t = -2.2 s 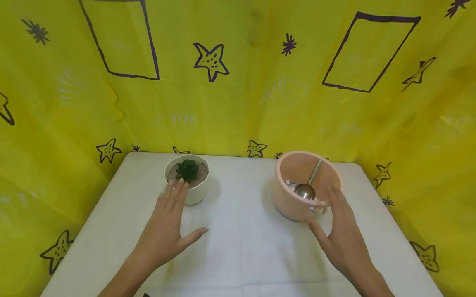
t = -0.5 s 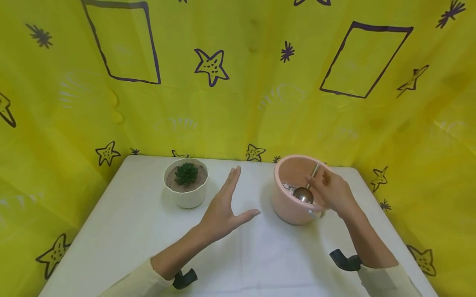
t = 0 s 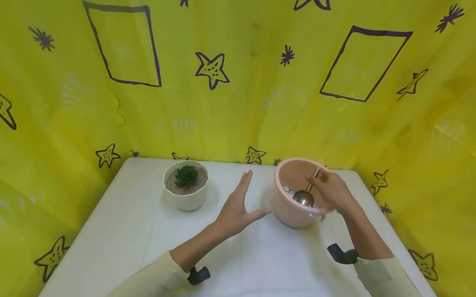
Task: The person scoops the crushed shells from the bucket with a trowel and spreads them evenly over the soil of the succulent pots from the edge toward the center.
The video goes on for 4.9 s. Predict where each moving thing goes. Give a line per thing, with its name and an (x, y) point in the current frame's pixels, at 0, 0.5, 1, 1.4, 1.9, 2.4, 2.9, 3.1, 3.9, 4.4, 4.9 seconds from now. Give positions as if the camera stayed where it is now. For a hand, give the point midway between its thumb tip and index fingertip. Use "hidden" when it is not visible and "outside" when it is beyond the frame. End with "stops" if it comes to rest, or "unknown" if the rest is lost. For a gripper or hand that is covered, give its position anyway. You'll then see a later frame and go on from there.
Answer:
metal scoop trowel: (306, 193) (305, 193) (305, 193) (303, 192) (303, 193) (304, 195) (307, 182) (307, 179) (307, 181) stops
left hand: (264, 191) (275, 186) (284, 184) (285, 185) (290, 186) stops
right hand: (318, 174) (315, 176) (312, 178) (310, 172) (309, 172) (309, 174) (322, 160) (321, 158) (314, 166) stops

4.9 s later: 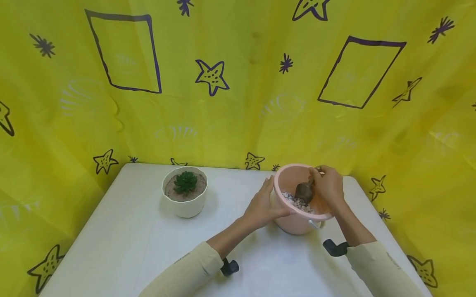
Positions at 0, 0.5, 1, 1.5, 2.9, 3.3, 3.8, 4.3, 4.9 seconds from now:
metal scoop trowel: (305, 189) (305, 189) (298, 194) (304, 185) (303, 189) (300, 195) (299, 196) (296, 199) (296, 198)
right hand: (316, 171) (317, 171) (300, 178) (308, 177) (315, 173) (311, 176) (309, 177) (303, 182) (302, 180)

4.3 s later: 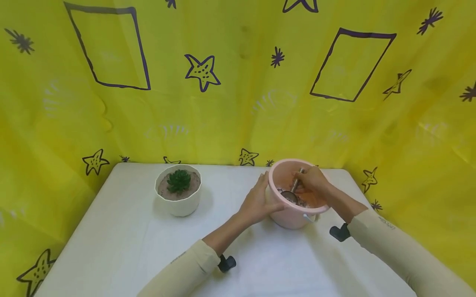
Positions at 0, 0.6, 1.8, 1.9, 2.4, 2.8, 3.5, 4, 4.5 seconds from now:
metal scoop trowel: (291, 194) (290, 193) (291, 190) (292, 188) (292, 187) (294, 185) (295, 185) (298, 182) (297, 181)
scoopful of crushed shells: (289, 200) (288, 199) (287, 196) (287, 194) (287, 192) (287, 191) (289, 191) (291, 187) (291, 185)
right hand: (297, 177) (296, 175) (300, 173) (301, 173) (303, 171) (305, 168) (308, 168) (313, 166) (314, 165)

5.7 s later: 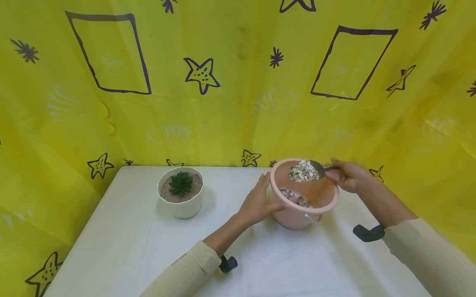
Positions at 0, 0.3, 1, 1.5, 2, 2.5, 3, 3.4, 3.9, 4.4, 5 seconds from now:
metal scoop trowel: (313, 170) (319, 169) (311, 163) (292, 154) (282, 151) (269, 152) (256, 152) (242, 155) (232, 155) (224, 158) (217, 166)
scoopful of crushed shells: (303, 172) (310, 170) (302, 163) (283, 154) (273, 152) (261, 154) (248, 154) (233, 157) (225, 158) (217, 161) (211, 169)
right hand: (333, 159) (340, 161) (332, 154) (314, 146) (302, 142) (291, 143) (279, 141) (263, 142) (254, 144) (247, 146) (240, 151)

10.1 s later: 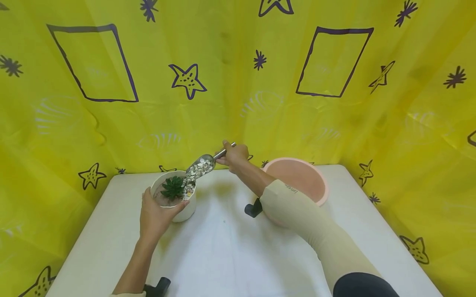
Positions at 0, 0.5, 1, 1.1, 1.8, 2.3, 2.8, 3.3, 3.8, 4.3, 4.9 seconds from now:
scoopful of crushed shells: (197, 172) (196, 173) (194, 177) (194, 178) (192, 181) stops

